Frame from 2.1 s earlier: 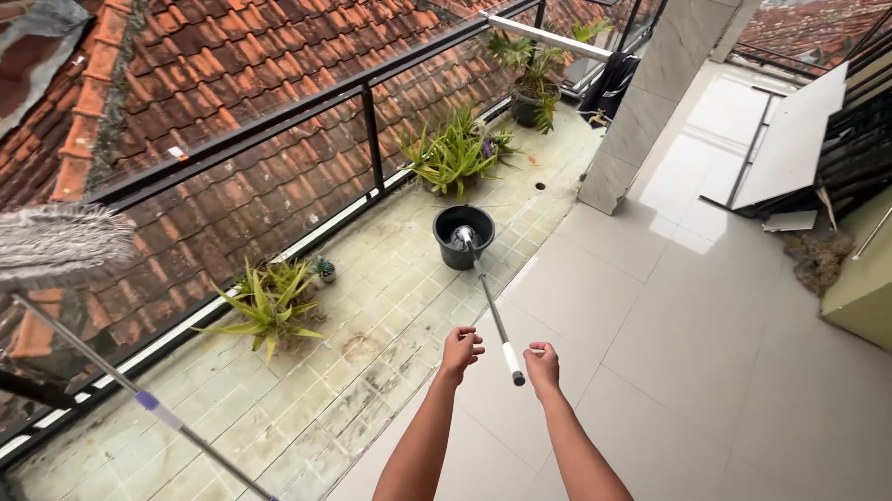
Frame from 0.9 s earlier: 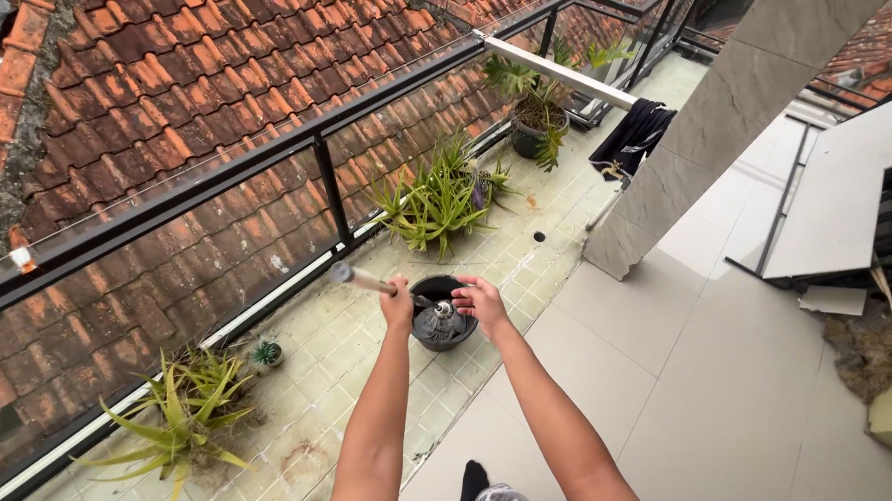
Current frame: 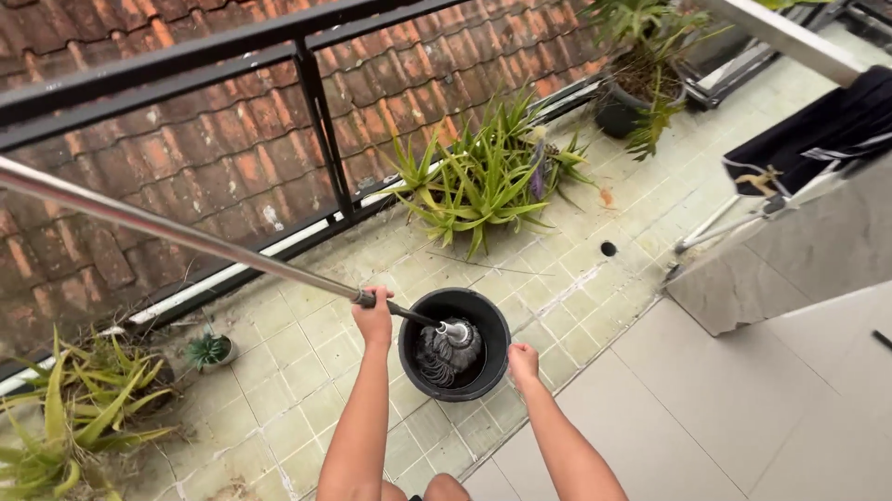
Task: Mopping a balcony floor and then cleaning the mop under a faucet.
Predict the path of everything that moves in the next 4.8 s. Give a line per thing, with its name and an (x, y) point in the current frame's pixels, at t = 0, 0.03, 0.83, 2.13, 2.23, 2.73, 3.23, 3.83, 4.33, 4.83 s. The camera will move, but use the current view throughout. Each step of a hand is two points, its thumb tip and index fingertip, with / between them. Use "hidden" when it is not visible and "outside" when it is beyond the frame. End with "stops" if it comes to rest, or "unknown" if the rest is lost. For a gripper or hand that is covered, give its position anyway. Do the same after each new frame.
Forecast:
string mop with metal handle: (435, 324) (434, 329) (438, 357) outside outside hidden hidden hidden hidden hidden
black plastic bucket: (454, 344) (454, 344) (459, 356) outside outside hidden hidden hidden hidden hidden
left hand: (381, 289)/(386, 294) (383, 291)/(386, 297) (402, 338)/(405, 344) outside outside unknown
right hand: (511, 348)/(509, 348) (510, 349)/(510, 349) (502, 350)/(506, 345) outside outside unknown

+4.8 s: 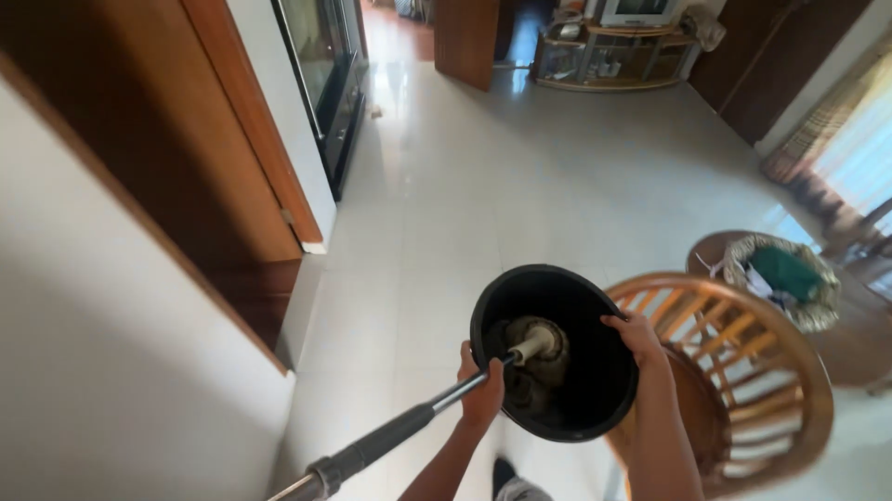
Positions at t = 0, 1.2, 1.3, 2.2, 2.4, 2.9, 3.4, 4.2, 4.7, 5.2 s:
string mop with metal handle: (520, 354) (468, 43) (467, 34) outside outside outside outside outside outside outside
black plastic bucket: (555, 354) (481, 57) (481, 47) outside outside outside outside outside outside outside
left hand: (496, 361)/(476, 341) (457, 28)/(449, 42) (454, 17)/(447, 31) outside outside outside outside outside outside outside
right hand: (603, 319)/(600, 319) (511, 58)/(510, 64) (505, 45)/(504, 51) outside outside outside outside outside outside outside

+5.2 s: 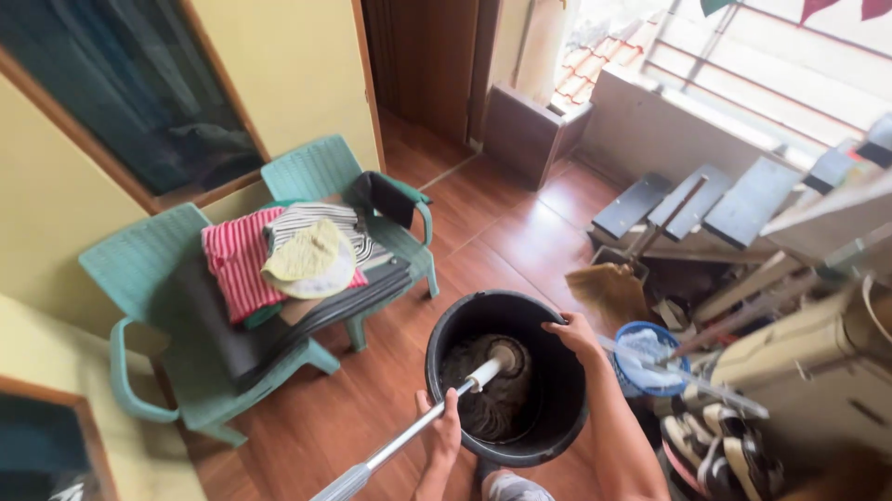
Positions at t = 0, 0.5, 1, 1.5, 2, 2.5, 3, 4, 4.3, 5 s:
string mop with metal handle: (479, 377) (501, 213) (526, 106) (529, 56) (527, 49) (523, 65) (520, 68) (526, 30) (534, 14) (531, 15)
black plastic bucket: (507, 379) (522, 221) (540, 116) (541, 62) (536, 59) (530, 69) stops
left hand: (451, 386)/(437, 399) (474, 207)/(464, 215) (501, 95)/(494, 101) (508, 50)/(504, 55) (511, 46)/(506, 52) (505, 61)/(500, 67) (505, 64)/(498, 73) (509, 22)/(512, 28) (514, 1)/(518, 9) outside
right hand: (541, 322)/(543, 319) (558, 192)/(559, 197) (584, 110)/(582, 111) (574, 55)/(574, 55) (560, 53)/(561, 53) (550, 60)/(552, 61) (550, 64)/(553, 66) (557, 61)/(564, 49) (544, 56)/(545, 58) (556, 32)/(537, 33)

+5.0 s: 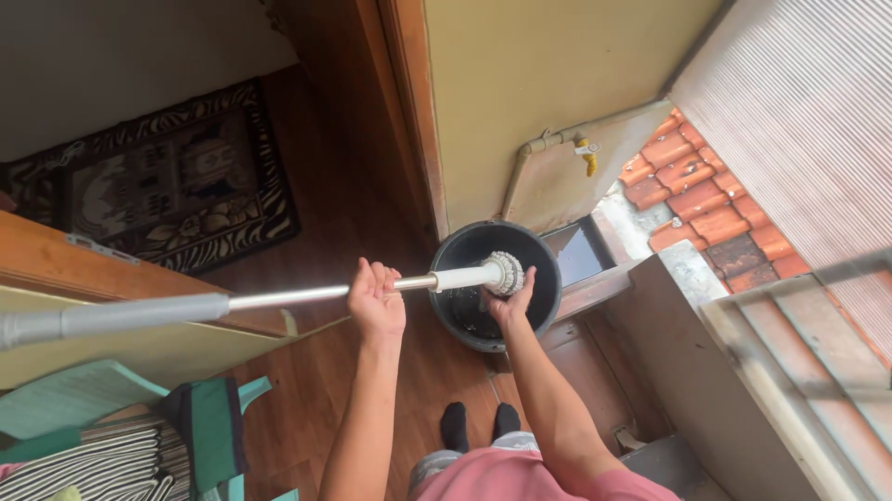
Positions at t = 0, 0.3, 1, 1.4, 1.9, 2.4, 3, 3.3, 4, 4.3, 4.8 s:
string mop with metal handle: (453, 278) (443, 282) (436, 288) (436, 285) (444, 273) (445, 255) (508, 226) (588, 211) (634, 217) (640, 221) (635, 243)
left hand: (358, 259)/(365, 292) (335, 276)/(345, 309) (317, 287)/(326, 311) (319, 296)/(324, 318) (353, 296)/(367, 302) (387, 279)/(402, 287) (555, 156)/(546, 185) (627, 151)/(635, 177) (642, 153)/(656, 163) (629, 146)/(649, 157) (649, 169)/(648, 180)
right hand: (539, 267)/(501, 255) (512, 256)/(498, 247) (509, 261)/(493, 251) (518, 255)/(500, 240) (522, 224)/(504, 217) (519, 221)/(503, 211) (577, 183)/(553, 173) (638, 172)/(614, 168) (666, 161)/(647, 157) (646, 166)/(629, 167) (643, 160)/(622, 187)

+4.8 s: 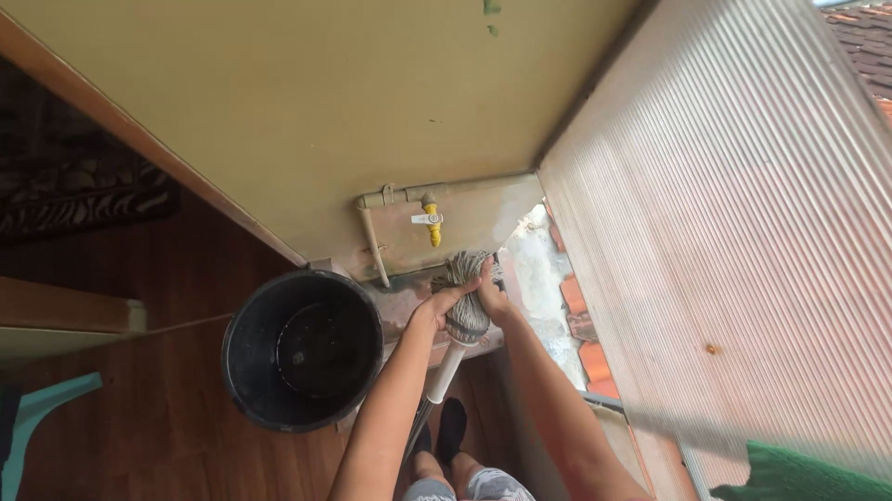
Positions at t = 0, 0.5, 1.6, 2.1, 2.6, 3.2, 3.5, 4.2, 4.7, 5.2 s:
string mop with metal handle: (454, 355) (457, 365) (461, 364) (455, 365) (443, 372) (461, 362) (454, 358) (441, 330) (433, 329) (447, 335)
white faucet lever: (428, 218) (428, 218) (428, 218) (428, 218) (428, 218) (428, 218) (428, 218) (425, 233) (438, 235) (442, 245)
left hand: (477, 280)/(486, 284) (479, 297)/(490, 298) (485, 318)/(478, 299) (484, 311)/(485, 296) (474, 315)/(477, 317) (491, 304)/(481, 290) (479, 301)/(474, 281) (442, 255)/(439, 257) (434, 251)/(432, 263) (461, 271)/(453, 271)
right hand: (487, 258)/(472, 275) (509, 289)/(474, 282) (457, 287)/(466, 267) (479, 280)/(463, 283) (486, 272)/(461, 261) (452, 273)/(469, 270) (447, 268)/(476, 250) (417, 231)/(446, 217) (430, 253)/(446, 228) (463, 279)/(456, 290)

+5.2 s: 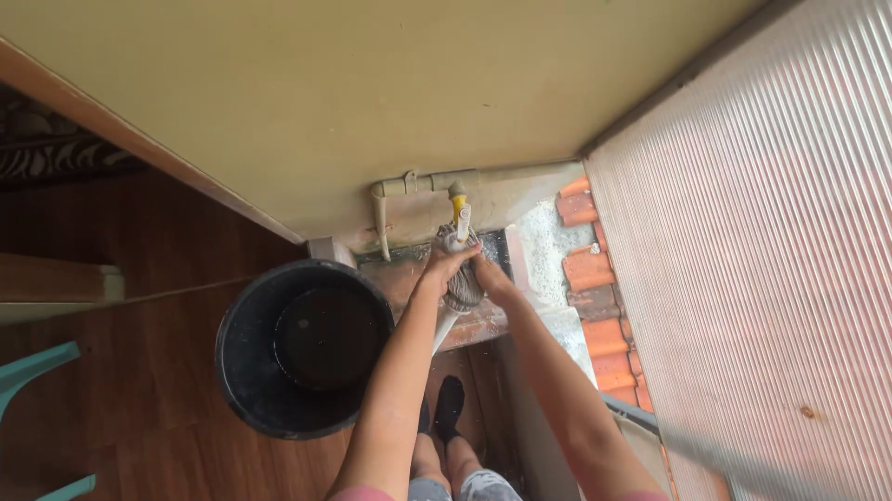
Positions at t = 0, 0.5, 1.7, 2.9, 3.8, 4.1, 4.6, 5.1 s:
white faucet lever: (463, 221) (463, 221) (463, 221) (463, 221) (445, 194) (436, 197) (448, 208) (448, 208)
left hand: (478, 240)/(468, 238) (470, 243)/(475, 249) (487, 256)/(465, 241) (484, 265)/(466, 237) (491, 273)/(485, 263) (493, 268)/(487, 262) (509, 271)/(506, 245) (515, 264)/(503, 242)
right hand: (475, 247)/(466, 256) (521, 237)/(478, 225) (448, 224)/(476, 223) (460, 215)/(466, 225) (448, 216)/(436, 195) (422, 210)/(434, 198) (580, 261)/(557, 242) (553, 221)/(511, 205)

